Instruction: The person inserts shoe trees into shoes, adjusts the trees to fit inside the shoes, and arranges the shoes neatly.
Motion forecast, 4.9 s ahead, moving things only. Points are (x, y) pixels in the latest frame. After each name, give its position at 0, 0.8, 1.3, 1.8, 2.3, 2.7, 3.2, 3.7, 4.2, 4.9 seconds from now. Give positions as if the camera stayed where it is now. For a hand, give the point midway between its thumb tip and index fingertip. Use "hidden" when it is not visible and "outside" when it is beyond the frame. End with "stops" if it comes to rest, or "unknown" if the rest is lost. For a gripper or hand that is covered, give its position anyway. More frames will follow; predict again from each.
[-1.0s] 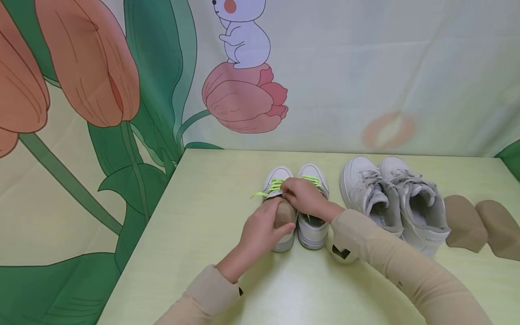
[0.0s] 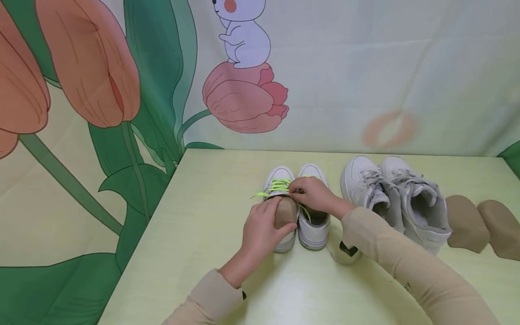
left hand: (280, 206) (281, 203) (281, 201) (280, 199) (276, 199) (272, 199) (271, 197) (270, 196) (270, 198) (277, 199)

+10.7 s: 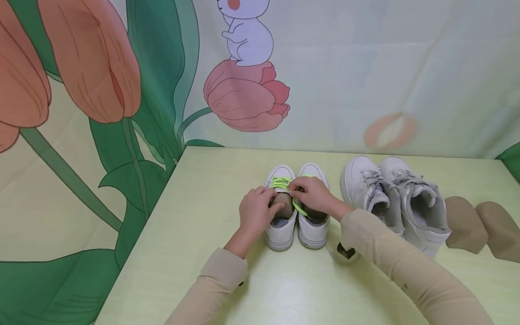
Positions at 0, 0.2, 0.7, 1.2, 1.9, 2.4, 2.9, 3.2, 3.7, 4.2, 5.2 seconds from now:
left hand: (272, 197) (272, 197) (271, 195) (277, 192) (279, 192) (279, 192) (274, 189) (271, 191) (270, 191) (268, 192) (263, 187)
right hand: (282, 190) (282, 190) (282, 189) (282, 189) (284, 190) (283, 191) (283, 190) (283, 190) (282, 192) (295, 196) (331, 189)

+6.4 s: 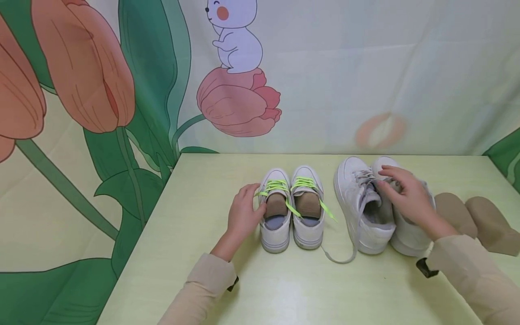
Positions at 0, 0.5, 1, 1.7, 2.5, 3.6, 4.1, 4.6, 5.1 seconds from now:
left hand: (257, 190) (256, 191) (256, 191) (256, 192) (256, 192) (257, 192) (261, 188) (273, 189) (289, 190)
right hand: (361, 176) (380, 173) (397, 174) (415, 182) (419, 192) (420, 202) (419, 205) unknown

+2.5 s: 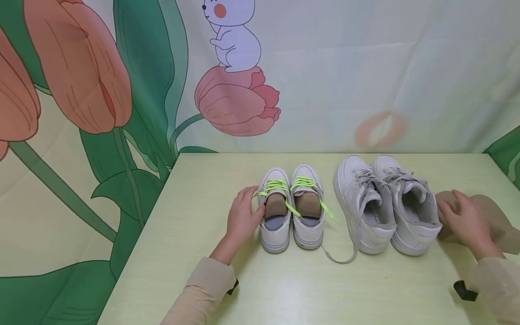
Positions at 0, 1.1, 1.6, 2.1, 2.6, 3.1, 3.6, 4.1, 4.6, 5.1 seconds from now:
left hand: (255, 192) (256, 191) (261, 188) (272, 189) (289, 190) (308, 193) (323, 195) (337, 198) (349, 198) (349, 194)
right hand: (420, 190) (421, 201) (419, 204) unknown

